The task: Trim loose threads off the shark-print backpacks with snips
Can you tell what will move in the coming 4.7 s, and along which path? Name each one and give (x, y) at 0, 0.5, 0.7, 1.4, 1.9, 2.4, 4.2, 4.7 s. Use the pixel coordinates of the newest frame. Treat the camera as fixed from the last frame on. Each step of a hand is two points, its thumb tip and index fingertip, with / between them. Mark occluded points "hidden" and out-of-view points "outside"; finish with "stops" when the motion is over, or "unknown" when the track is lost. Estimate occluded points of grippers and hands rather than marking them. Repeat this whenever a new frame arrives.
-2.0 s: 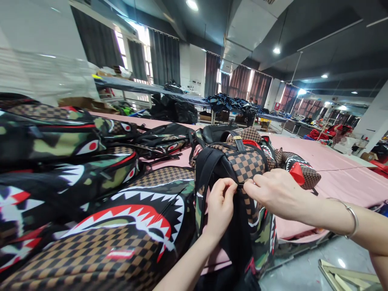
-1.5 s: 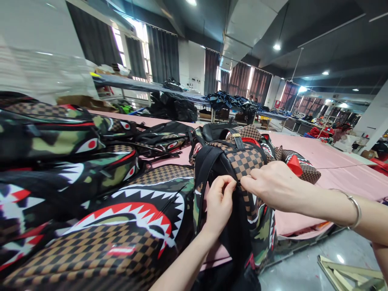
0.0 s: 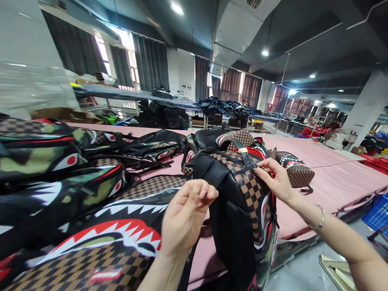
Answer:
black thread snips: (261, 167) (252, 180) (248, 178) (246, 184) (246, 184) (241, 191) (253, 183) (255, 176)
left hand: (203, 190)/(202, 200) (230, 220)/(238, 202) (223, 201)/(224, 205) (224, 196)/(216, 192) (213, 179)/(214, 187) (209, 173)/(211, 182) unknown
right hand: (257, 173)/(258, 172) (247, 180)/(246, 178) (242, 180)/(241, 178) (240, 187)/(242, 182) (241, 189)/(242, 182) (243, 197)/(242, 195) (247, 188)/(243, 175) (252, 183)/(252, 172)

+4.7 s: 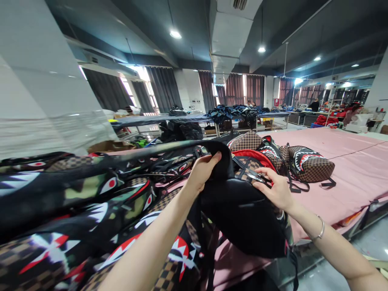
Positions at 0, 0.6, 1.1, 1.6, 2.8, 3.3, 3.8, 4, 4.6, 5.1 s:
black thread snips: (258, 178) (250, 180) (251, 180) (249, 179) (249, 146) (258, 143) (256, 145) (254, 143) (253, 145) (258, 147)
left hand: (223, 152)/(220, 161) (223, 155)/(214, 170) (226, 155)/(217, 170) (228, 154)/(220, 170) (229, 160)/(229, 169) (198, 188)/(205, 174) unknown
right hand: (256, 185)/(255, 174) (251, 184)/(249, 181) (253, 185)/(253, 181) (252, 183)/(252, 180) (239, 150)/(250, 153) (250, 147)/(260, 152) (247, 150)/(257, 154) (245, 150)/(255, 153) (246, 152)/(256, 155) (252, 152)/(261, 156)

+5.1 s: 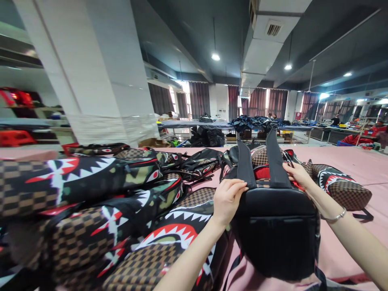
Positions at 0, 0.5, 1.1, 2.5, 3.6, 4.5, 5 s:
checkered shark-print backpack: (274, 220) (276, 222) (278, 223) (287, 211) (280, 208) (281, 208) (278, 212)
black thread snips: (288, 160) (289, 162) (266, 191) (301, 157) (289, 182) (280, 191) (275, 196)
left hand: (244, 187)/(246, 186) (242, 191)/(244, 197) (242, 191)/(244, 198) (255, 207)/(256, 203) (281, 223)/(284, 226) (283, 227)/(283, 230) (284, 247)/(286, 253)
right hand: (282, 164)/(290, 169) (283, 166)/(290, 172) (269, 193)/(270, 187) (298, 159)/(298, 164) (282, 185)/(285, 191) (277, 198)/(276, 205) (273, 203)/(274, 210)

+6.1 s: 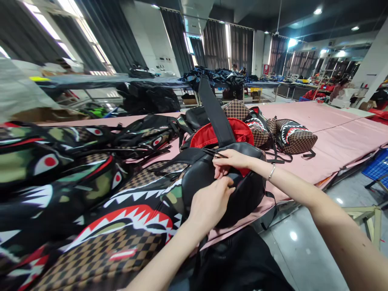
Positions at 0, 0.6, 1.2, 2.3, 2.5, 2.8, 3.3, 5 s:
checkered shark-print backpack: (223, 178) (224, 175) (218, 175) (226, 180) (224, 180) (216, 176) (223, 174) (211, 184)
black thread snips: (215, 154) (225, 144) (252, 172) hidden hidden (237, 194) (239, 202) (247, 204)
left hand: (231, 189)/(232, 187) (239, 176)/(240, 177) (235, 182)/(235, 184) (233, 184)/(237, 181) (223, 193)/(226, 199) (208, 182)/(217, 183) (226, 183)/(219, 183) (185, 188)/(164, 169)
right hand: (209, 163)/(218, 168) (221, 151)/(225, 159) (254, 171)/(255, 168) unknown

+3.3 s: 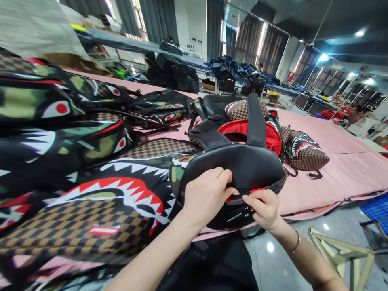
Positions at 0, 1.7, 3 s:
checkered shark-print backpack: (233, 176) (218, 184) (228, 206)
black thread snips: (244, 213) (249, 217) (232, 254)
left hand: (235, 187)/(227, 185) (191, 180)/(176, 153) (224, 213)/(198, 172)
right hand: (251, 199)/(244, 200) (248, 217)/(247, 197) (239, 263)/(234, 268)

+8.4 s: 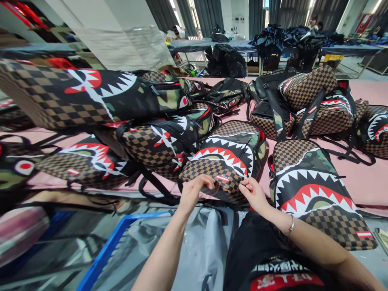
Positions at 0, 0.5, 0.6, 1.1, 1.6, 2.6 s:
checkered shark-print backpack: (226, 162) (237, 165) (239, 167) (241, 164) stops
black thread snips: (247, 186) (276, 189) (286, 198) (276, 199) (271, 194) (274, 186)
left hand: (208, 180)/(212, 185) (240, 194)/(240, 185) (250, 197)/(247, 188) (269, 180)/(269, 182) (269, 179)/(265, 183) (249, 164)/(247, 166)
right hand: (240, 187)/(241, 188) (276, 185)/(274, 188) (285, 193)/(284, 195) (276, 201)/(276, 201) (271, 197)/(271, 195) (274, 189)/(275, 189)

